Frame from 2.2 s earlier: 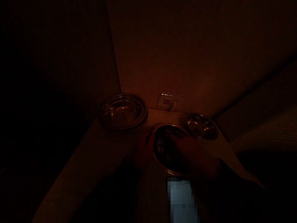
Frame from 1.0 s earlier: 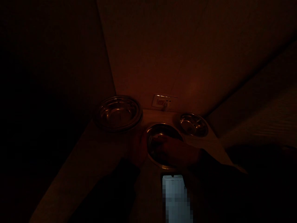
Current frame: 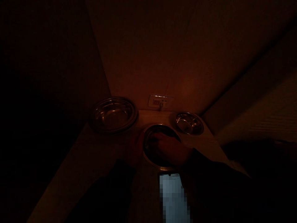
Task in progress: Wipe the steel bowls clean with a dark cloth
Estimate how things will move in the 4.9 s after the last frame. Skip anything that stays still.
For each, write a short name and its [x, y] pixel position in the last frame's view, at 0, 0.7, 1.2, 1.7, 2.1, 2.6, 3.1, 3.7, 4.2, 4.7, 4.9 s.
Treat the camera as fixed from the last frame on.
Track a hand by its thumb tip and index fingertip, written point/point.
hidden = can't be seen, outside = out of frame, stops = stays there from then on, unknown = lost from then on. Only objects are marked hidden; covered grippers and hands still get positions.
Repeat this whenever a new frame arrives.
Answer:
round steel bowl: [162, 147] [161, 148] [160, 148] [157, 150] [157, 149] [156, 149] [157, 145] stops
dark cloth: [156, 146] [155, 147] [153, 146] [152, 147] [150, 148] [149, 155] [148, 156] [154, 158] [158, 156] [158, 158] [160, 156]
left hand: [144, 131]/[149, 130] [142, 134]/[147, 131] [142, 133]/[148, 132] [142, 132]/[150, 130] [141, 130]/[148, 131] [138, 134]/[145, 131] [138, 130]/[143, 129] [137, 129]/[143, 129] [139, 129]/[145, 130] stops
right hand: [155, 149]/[150, 148] [153, 148]/[147, 146] [149, 144]/[144, 143] unknown

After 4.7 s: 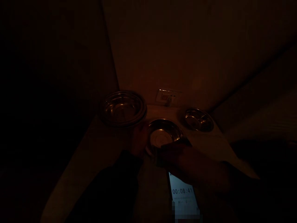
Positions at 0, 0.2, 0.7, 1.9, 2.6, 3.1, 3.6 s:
round steel bowl: [164, 139] [164, 139] [166, 133] [170, 132] [168, 130] [172, 134] [171, 134]
dark cloth: [168, 152] [169, 150] [165, 145] [167, 145] [170, 140] [167, 128] [164, 137]
right hand: [163, 165]/[158, 163] [170, 165]/[162, 160] [164, 155]/[158, 153] [171, 157]/[163, 155] [172, 153]/[166, 153] [167, 134]/[157, 128] [166, 142]/[157, 141]

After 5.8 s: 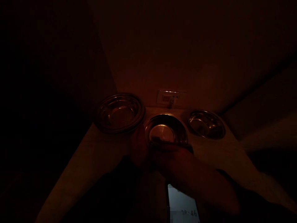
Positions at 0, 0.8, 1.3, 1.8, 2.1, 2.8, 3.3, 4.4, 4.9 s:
round steel bowl: [166, 136] [169, 140] [172, 142] [171, 142] [171, 141] [171, 142] [172, 142] [172, 142] [170, 140]
dark cloth: [164, 149] [165, 148] [165, 148] [165, 140] [163, 146] [164, 142] [165, 139] [165, 149] hidden
left hand: [141, 124]/[149, 127] [143, 124]/[150, 131] [146, 126]/[152, 131] [146, 127]/[152, 133] [146, 126]/[151, 135] [146, 126]/[152, 134] [147, 127]/[155, 133] [144, 127]/[148, 130] [143, 124]/[150, 130]

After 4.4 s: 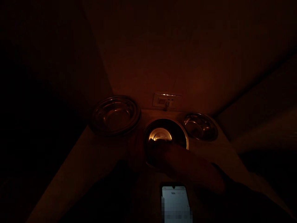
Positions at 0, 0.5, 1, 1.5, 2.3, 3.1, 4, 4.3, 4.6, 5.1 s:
round steel bowl: [167, 144] [165, 143] [160, 138] [162, 141] [161, 136] [164, 139] [163, 138] [162, 138] [160, 136] [163, 138]
dark cloth: [160, 152] hidden hidden hidden [171, 145] [164, 151] [170, 148] [168, 147] [161, 148] [164, 149]
left hand: [139, 129]/[144, 133] [138, 127]/[145, 133] [135, 127]/[142, 130] [136, 127]/[143, 131] [142, 128]/[148, 125] [142, 126]/[147, 124] [141, 128]/[147, 123] [142, 130]/[144, 129] [139, 130]/[144, 128] [140, 130]/[143, 126]

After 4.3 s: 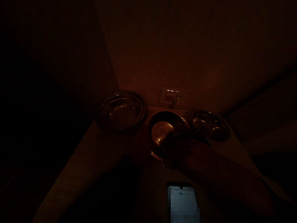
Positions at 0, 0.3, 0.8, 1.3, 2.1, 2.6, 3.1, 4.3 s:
round steel bowl: [169, 136] [168, 133] [171, 136] [170, 136] [172, 138] [173, 138] [174, 140] [175, 141]
dark cloth: [176, 146] [169, 146] [172, 148] [168, 148] [171, 138] [173, 133] [169, 145] hidden
left hand: [149, 127]/[151, 126] [146, 126]/[151, 125] [147, 127]/[149, 123] [146, 128]/[147, 123] [147, 127]/[153, 126] [152, 130]/[154, 128] [149, 127]/[156, 131] [150, 125]/[158, 130]
right hand: [177, 158]/[170, 162] [162, 160]/[155, 156] [169, 160]/[164, 161] [166, 162]/[158, 159] unknown

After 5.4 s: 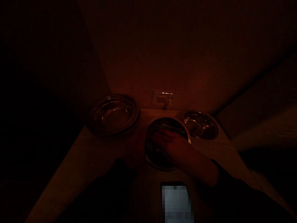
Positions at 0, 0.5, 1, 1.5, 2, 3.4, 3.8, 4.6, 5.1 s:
round steel bowl: [168, 144] [167, 143] [165, 141] [165, 142] [166, 141] [159, 135] [161, 136] [163, 139] [167, 142]
dark cloth: [162, 138] [161, 150] [156, 146] [158, 144] [157, 145] [163, 146] [171, 145] [178, 134] [170, 145]
left hand: [144, 131]/[152, 130] [142, 129]/[149, 133] [141, 132]/[145, 130] [142, 128]/[149, 136] [140, 128]/[147, 134] [137, 128]/[143, 128] [136, 126]/[144, 126] [142, 127]/[149, 129] [144, 129]/[152, 132]
right hand: [160, 145]/[150, 137] [162, 158]/[153, 158] [156, 152]/[146, 149] [159, 150]/[146, 145] [157, 151]/[146, 147] [162, 163]/[151, 162] [171, 159]/[162, 158] [180, 142]/[169, 140] [165, 154]/[158, 154]

